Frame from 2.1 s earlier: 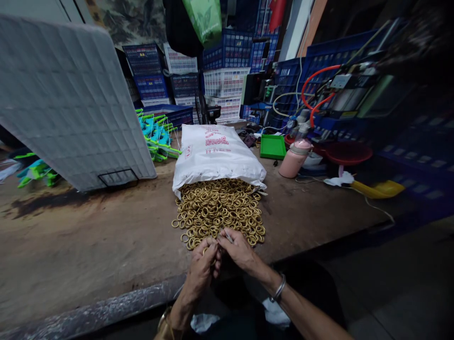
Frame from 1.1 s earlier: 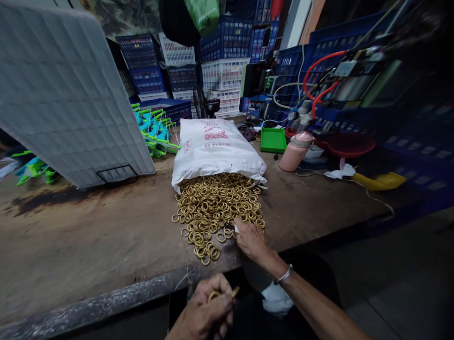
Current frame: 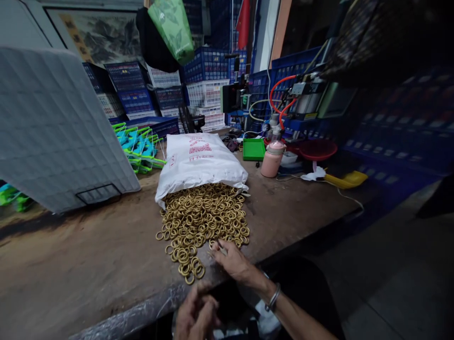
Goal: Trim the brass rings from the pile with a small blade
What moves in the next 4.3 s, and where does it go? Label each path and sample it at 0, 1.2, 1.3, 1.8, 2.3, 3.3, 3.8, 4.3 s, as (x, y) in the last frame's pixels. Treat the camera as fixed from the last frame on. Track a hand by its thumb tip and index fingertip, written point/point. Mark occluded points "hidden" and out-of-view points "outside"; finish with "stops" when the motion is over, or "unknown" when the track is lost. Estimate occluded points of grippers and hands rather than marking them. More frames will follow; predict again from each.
small blade with white-wrapped handle: (221, 248) (220, 255) (219, 261) (220, 261) (212, 273) (198, 246) (217, 250) (217, 259)
brass ring: (214, 246) (207, 270) (207, 270) (211, 268) (204, 276) (180, 302) hidden hidden
left hand: (214, 296)/(212, 285) (206, 269)/(208, 274) (208, 269)/(210, 275) (207, 269)/(208, 276) (206, 276)/(206, 282) (180, 278)/(186, 288) (201, 271)/(203, 261) (207, 271)/(209, 278)
right hand: (212, 251)/(216, 257) (209, 259)/(211, 269) (208, 260)/(211, 269) (215, 263)/(214, 271) (223, 276)/(214, 268) (199, 249)/(197, 249) (207, 262)/(210, 266) (206, 263)/(211, 270)

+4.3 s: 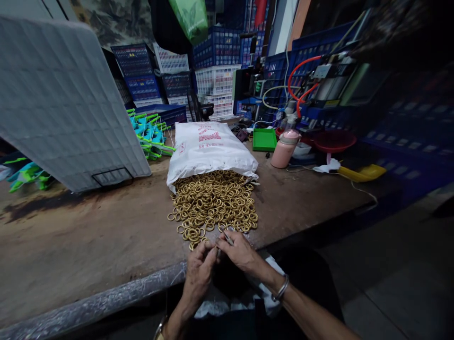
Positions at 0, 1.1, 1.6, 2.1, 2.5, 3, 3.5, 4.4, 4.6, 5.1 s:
small blade with white-wrapped handle: (228, 239) (221, 240) (210, 243) (224, 233) (224, 236) (224, 240) (215, 251) (207, 241) (204, 239) (217, 235)
brass ring: (217, 248) (210, 259) hidden hidden hidden hidden hidden hidden hidden hidden
brass ring: hidden hidden hidden (214, 247) (215, 246) (215, 247) (208, 251) (178, 251) (175, 254) hidden
left hand: (218, 248)/(220, 254) (209, 258)/(211, 268) (194, 263)/(197, 257) (213, 249)/(212, 243) (217, 247)/(218, 253) (214, 245)/(214, 253) (211, 248)/(211, 253) (176, 249)/(181, 254) (173, 250)/(178, 243) (202, 242)/(203, 240)
right hand: (217, 241)/(221, 248) (228, 246)/(222, 244) (216, 246)/(210, 243) (216, 242)/(215, 241) (216, 241)/(219, 249) (220, 242)/(219, 247) (226, 254)/(217, 250) (211, 244)/(206, 239) (209, 243)/(205, 239) (209, 233)/(211, 237)

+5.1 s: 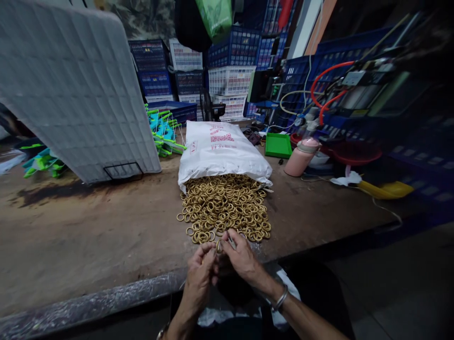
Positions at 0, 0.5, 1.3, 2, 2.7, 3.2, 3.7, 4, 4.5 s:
small blade with white-wrapped handle: (231, 242) (229, 240) (234, 237) (229, 234) (225, 234) (231, 229) (231, 231) (231, 231) (224, 243)
left hand: (216, 248)/(216, 246) (221, 249)/(224, 249) (221, 241)/(222, 250) (210, 248)/(211, 254) (194, 245)/(195, 243) (222, 241)/(224, 237) (222, 241)/(223, 247) (221, 239)/(220, 250) (219, 238)/(218, 248)
right hand: (222, 239)/(223, 243) (220, 239)/(224, 248) (226, 235)/(226, 243) (235, 242)/(228, 237) (226, 239)/(223, 238) (222, 241)/(224, 241) (221, 233)/(224, 243) (221, 231)/(224, 242) (234, 251)/(223, 247)

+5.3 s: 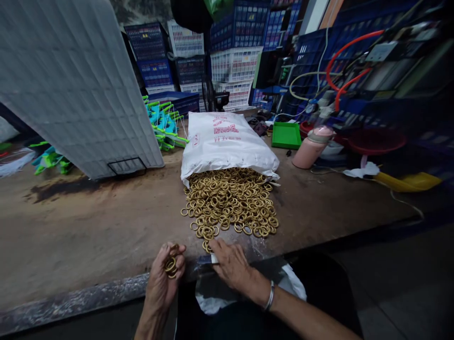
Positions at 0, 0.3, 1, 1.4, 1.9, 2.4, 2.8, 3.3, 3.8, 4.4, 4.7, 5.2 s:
small blade with white-wrapped handle: (209, 259) (219, 240) (209, 231) (214, 227) (229, 230) (233, 232) (226, 241) (235, 231) (232, 243) (233, 245) (228, 252) (230, 242)
brass ring: hidden hidden hidden hidden (219, 236) (222, 239) (222, 239) (225, 251) hidden hidden hidden hidden
brass ring: hidden hidden hidden hidden hidden hidden hidden hidden (220, 248) (221, 254) (220, 253) (217, 268)
left hand: (171, 244)/(175, 244) (181, 248)/(183, 247) (195, 242)/(195, 248) (204, 234)/(202, 232) (221, 237)/(222, 240) (221, 238)/(222, 246) (222, 237)/(220, 241) (222, 249)/(221, 257) (219, 248)/(219, 256) (220, 254)/(220, 260) (221, 252)/(219, 259) (214, 266)/(218, 276)
right hand: (217, 262)/(209, 244) (225, 241)/(221, 231) (214, 233)/(211, 228) (221, 230)/(214, 225) (220, 228)/(222, 236) (224, 229)/(225, 239) (234, 248)/(226, 244) (240, 238)/(234, 234) (219, 240)/(224, 252) (225, 244)/(228, 257) (233, 257)/(226, 257) (241, 248)/(233, 242)

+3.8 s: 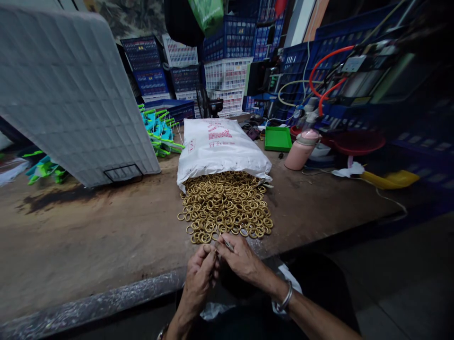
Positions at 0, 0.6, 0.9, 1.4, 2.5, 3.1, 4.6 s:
small blade with white-wrapped handle: (227, 245) (229, 247) (224, 253) (227, 244) (231, 238) (235, 238) (237, 253)
brass ring: (216, 249) (217, 255) (216, 255) (213, 270) hidden hidden hidden
brass ring: hidden hidden hidden hidden (219, 247) (224, 250) (232, 254)
left hand: (215, 250)/(215, 258) (216, 255)/(216, 262) (216, 254)/(215, 261) (210, 267)/(214, 277) (218, 249)/(218, 251) (228, 252)/(230, 259) (230, 253)/(231, 261)
right hand: (214, 242)/(220, 253) (221, 245)/(224, 258) (229, 259)/(222, 259) (237, 250)/(229, 244) (223, 245)/(226, 251) (226, 242)/(229, 249) (239, 257)/(234, 258)

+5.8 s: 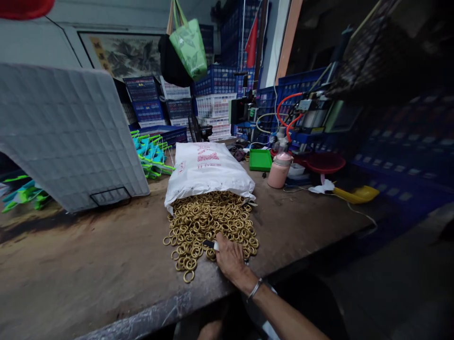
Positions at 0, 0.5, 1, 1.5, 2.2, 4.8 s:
small blade with white-wrapped handle: (212, 246) (215, 243) (230, 243) (228, 255) (222, 265) hidden
brass ring: hidden hidden (219, 253) (215, 277) (211, 276) hidden
right hand: (221, 249)/(217, 242) (223, 248)/(216, 246) (220, 251)/(221, 249) (216, 268)/(217, 270) (213, 267)/(216, 278) unknown

